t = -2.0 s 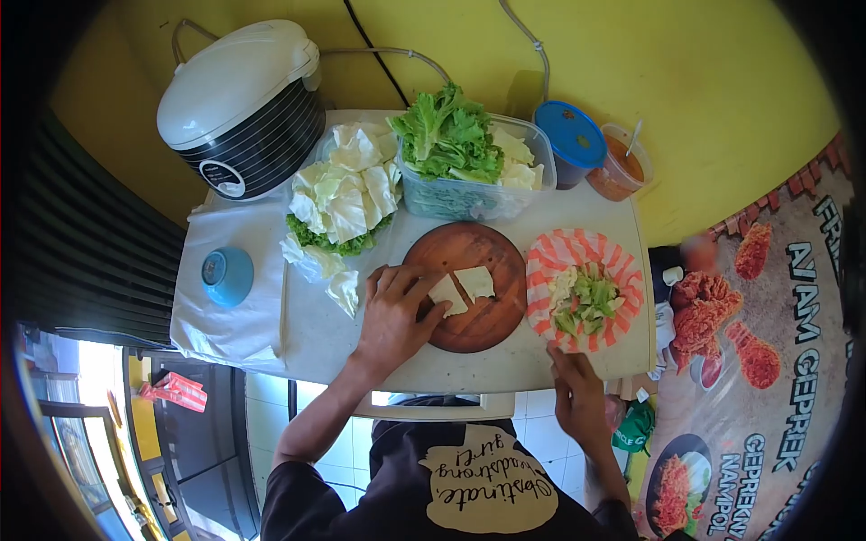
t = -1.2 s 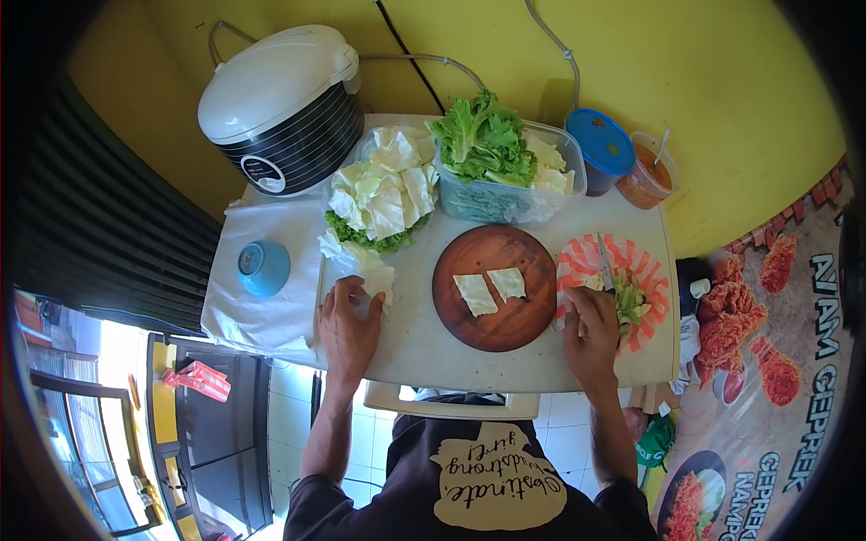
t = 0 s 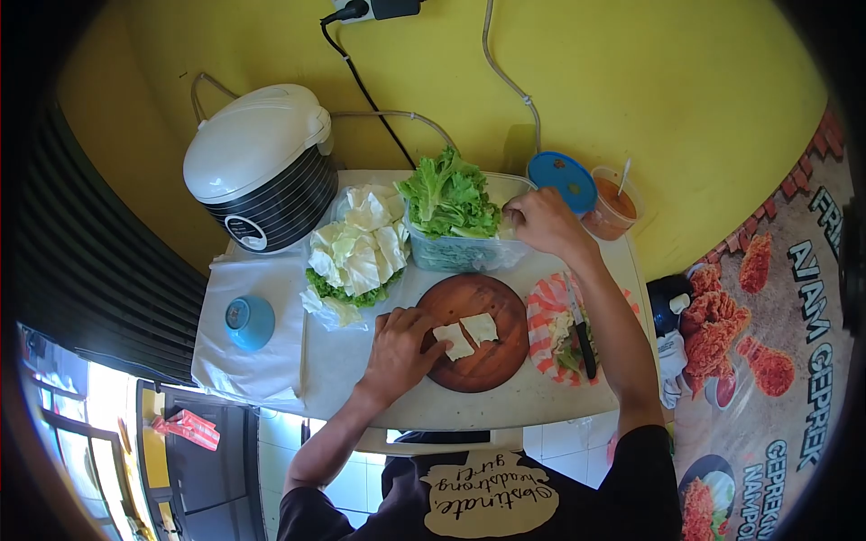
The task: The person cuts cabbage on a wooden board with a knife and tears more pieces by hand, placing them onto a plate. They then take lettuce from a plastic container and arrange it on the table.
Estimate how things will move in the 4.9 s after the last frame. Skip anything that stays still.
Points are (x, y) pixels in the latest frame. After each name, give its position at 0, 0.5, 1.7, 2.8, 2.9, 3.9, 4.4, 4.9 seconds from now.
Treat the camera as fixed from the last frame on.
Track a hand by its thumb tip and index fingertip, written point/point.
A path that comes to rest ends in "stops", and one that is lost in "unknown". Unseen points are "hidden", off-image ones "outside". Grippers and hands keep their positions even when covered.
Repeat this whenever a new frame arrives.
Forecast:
rectangular cut cabbage piece: (453, 341) (452, 335) hidden (471, 326) (472, 332) hidden hidden hidden
flat white cabbage piece: hidden hidden hidden hidden hidden (338, 278) (430, 312) (438, 316)
crinkled cabbage piece: hidden hidden hidden hidden hidden hidden (463, 275) (506, 214)
left hand: (446, 346)/(436, 325) (442, 339)/(438, 321) (472, 338)/(471, 325) (457, 324)/(455, 312) (460, 328)/(459, 314) (350, 276)/(342, 264) (415, 308)/(409, 296) (428, 313)/(419, 297)
right hand: (521, 222)/(514, 224) (524, 213)/(510, 194) (527, 227)/(524, 238) (485, 315)/(483, 297) (484, 323)/(480, 304) (509, 265)/(506, 252) (471, 282)/(463, 263) (529, 225)/(526, 204)

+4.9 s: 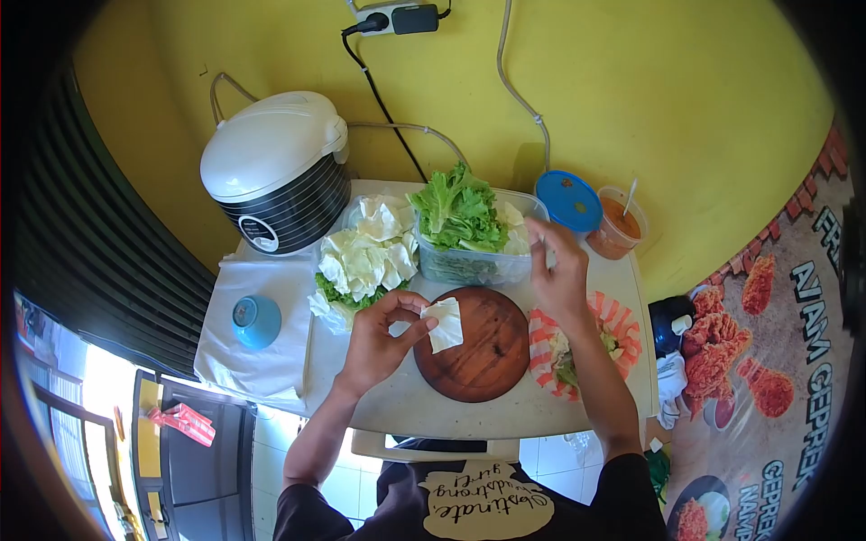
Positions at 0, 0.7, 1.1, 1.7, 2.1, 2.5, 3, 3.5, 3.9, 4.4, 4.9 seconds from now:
flat white cabbage piece: (442, 325) (541, 224) (522, 238) hidden hidden hidden hidden hidden hidden hidden hidden
small pale cabbage piece: hidden hidden (339, 269) (434, 304) (496, 245) (444, 338) (462, 351) (464, 363) (472, 347) (539, 212) (517, 225)
left hand: (433, 322)/(425, 305) (363, 279)/(356, 260) (356, 271)/(347, 261) (428, 309)/(420, 296) (389, 294)/(385, 279) (456, 325)/(456, 307) (468, 334)/(473, 326) (472, 349)/(474, 342) (466, 339)/(469, 327) (400, 308)/(398, 293) (358, 267)/(343, 244)
right hand: (535, 241)/(533, 220) (553, 236)/(560, 233) (541, 244)/(537, 244) (452, 306)/(449, 283) (518, 247)/(513, 238) (466, 314)/(454, 308) (477, 329)/(470, 325) (519, 332)/(515, 325) (539, 319)/(539, 309) (550, 222)/(549, 214) (517, 261)/(512, 238)

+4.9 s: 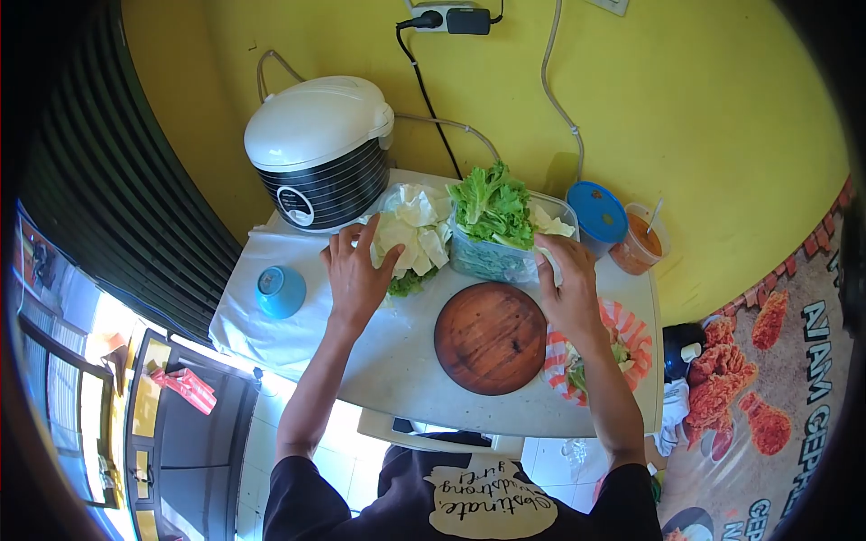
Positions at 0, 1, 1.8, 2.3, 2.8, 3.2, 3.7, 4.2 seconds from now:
narrow curled cabbage piece: hidden hidden hidden hidden (475, 310) (561, 207) hidden hidden
left hand: (392, 249)/(380, 225) (388, 274)/(377, 254) (376, 265)/(353, 237) (377, 264)/(353, 228) (487, 340)/(473, 295) (387, 291)/(371, 267) (364, 298)/(350, 275) (374, 303)/(360, 297)
right hand: (546, 258)/(543, 236) (570, 251)/(570, 239) (537, 266)/(550, 247) (535, 290)/(541, 269) (486, 332)/(487, 311) (571, 224)/(572, 206) (545, 243)/(537, 231) (548, 277)/(547, 253)

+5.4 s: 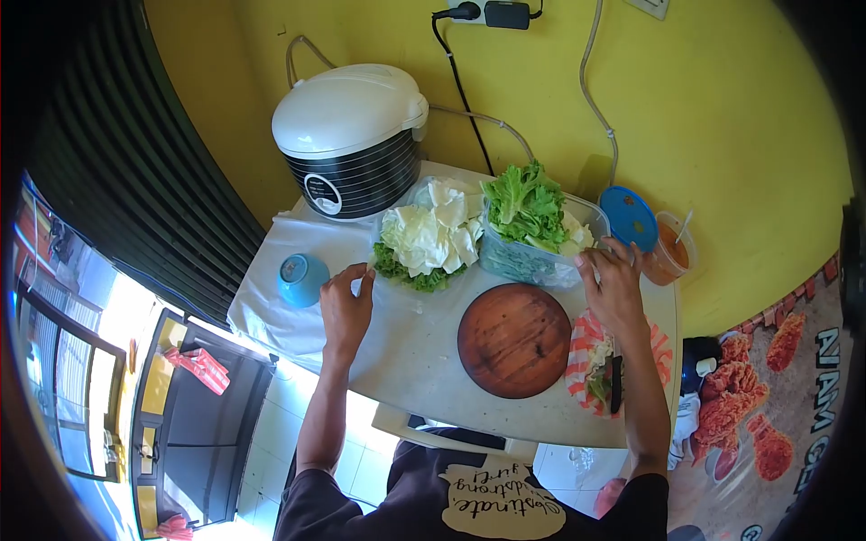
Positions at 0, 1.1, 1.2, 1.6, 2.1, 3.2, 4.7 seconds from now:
small cabbage scrap: (369, 268) (595, 232) (594, 225) (577, 233) hidden hidden hidden
left hand: (374, 276)/(363, 265) (443, 267)/(440, 254) (434, 264)/(430, 251) (412, 256)/(408, 243) (446, 217)/(432, 193) (444, 245)/(441, 222) (498, 317)/(494, 299)
right hand: (580, 261)/(588, 256) (607, 237)/(606, 225) (607, 229)/(605, 217) (593, 244)/(587, 245) (584, 245)/(585, 221) (605, 233)/(607, 224) (523, 327)/(526, 296)

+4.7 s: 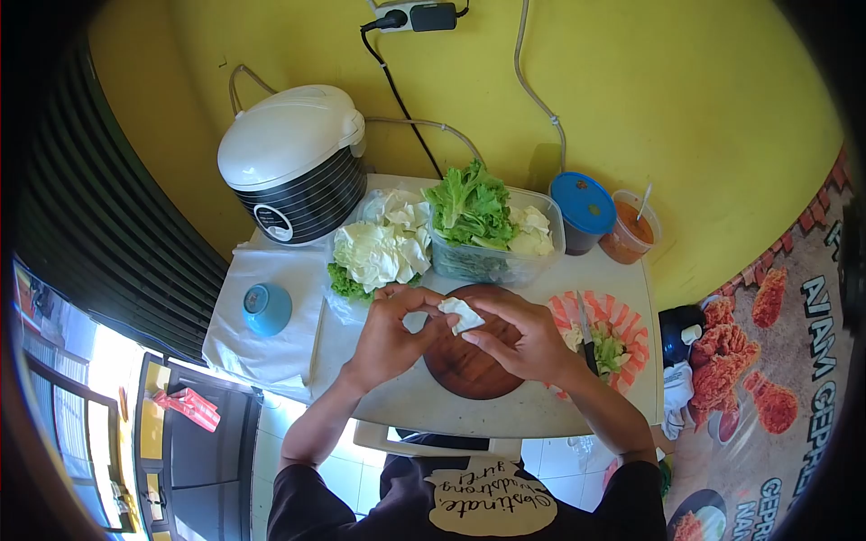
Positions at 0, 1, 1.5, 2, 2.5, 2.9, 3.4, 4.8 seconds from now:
crinkled cabbage piece: (460, 315) (529, 222) hidden hidden hidden hidden hidden hidden
rounded white cabbage piece: hidden hidden (391, 261) (545, 205) (524, 225) (525, 221) hidden hidden
curled white cabbage piece: hidden hidden hidden hidden hidden (397, 265) (464, 323) hidden
large cabbage leaf piece: hidden hidden hidden hidden hidden hidden (366, 253) (400, 264)
left hand: (451, 322)/(445, 305) (388, 279)/(378, 260) (372, 268)/(377, 262) (404, 272)/(393, 247) (407, 271)/(394, 241) (412, 263)/(406, 258) (452, 325)/(453, 312) (387, 261)/(379, 255)
right hand: (476, 330)/(474, 298) (535, 262)/(537, 247) (492, 295)/(495, 259) (555, 224)/(558, 213) (532, 230)/(519, 210) (538, 271)/(539, 241) (475, 328)/(472, 305) (493, 305)/(503, 255)

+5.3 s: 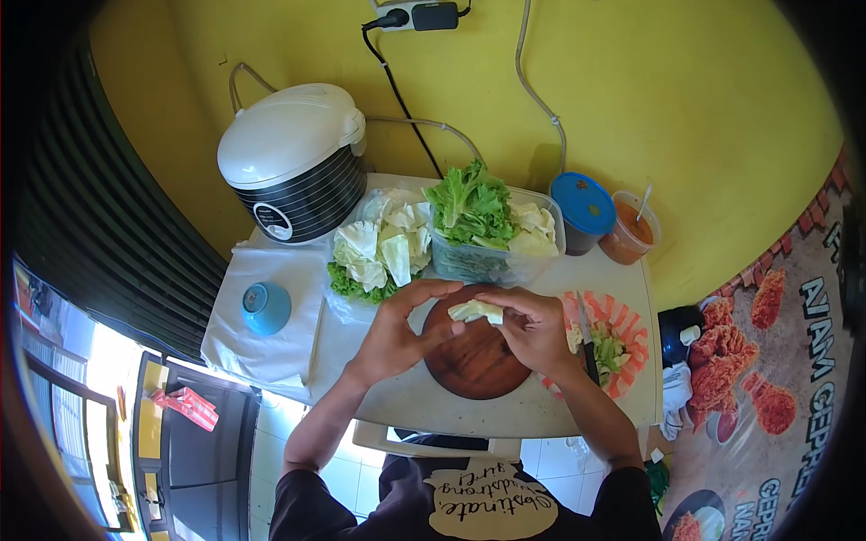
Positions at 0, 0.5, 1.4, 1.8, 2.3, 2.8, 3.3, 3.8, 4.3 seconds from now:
large cabbage leaf piece: (475, 312) (458, 297) (446, 281) (434, 279) (481, 282) (528, 222) (528, 222) (528, 222) hidden
oblong cabbage piece: (396, 260) (396, 260) (396, 260) (396, 260) (396, 260) (396, 260) (396, 260) (440, 327) (542, 216)
left hand: (463, 327)/(459, 286) (456, 312)/(439, 276) (427, 302)/(418, 297) (416, 296)/(405, 291) (440, 324)/(438, 305) (350, 267)/(349, 260) (397, 265)/(386, 242) (430, 297)/(429, 295) (372, 279)/(373, 268)
right hand: (488, 315)/(481, 298) (493, 321)/(484, 298) (503, 297)/(496, 285) (537, 236)/(539, 219) (506, 300)/(502, 281) (534, 250)/(538, 247) (529, 264)/(537, 237) (452, 330)/(453, 297) (566, 220)/(565, 214)

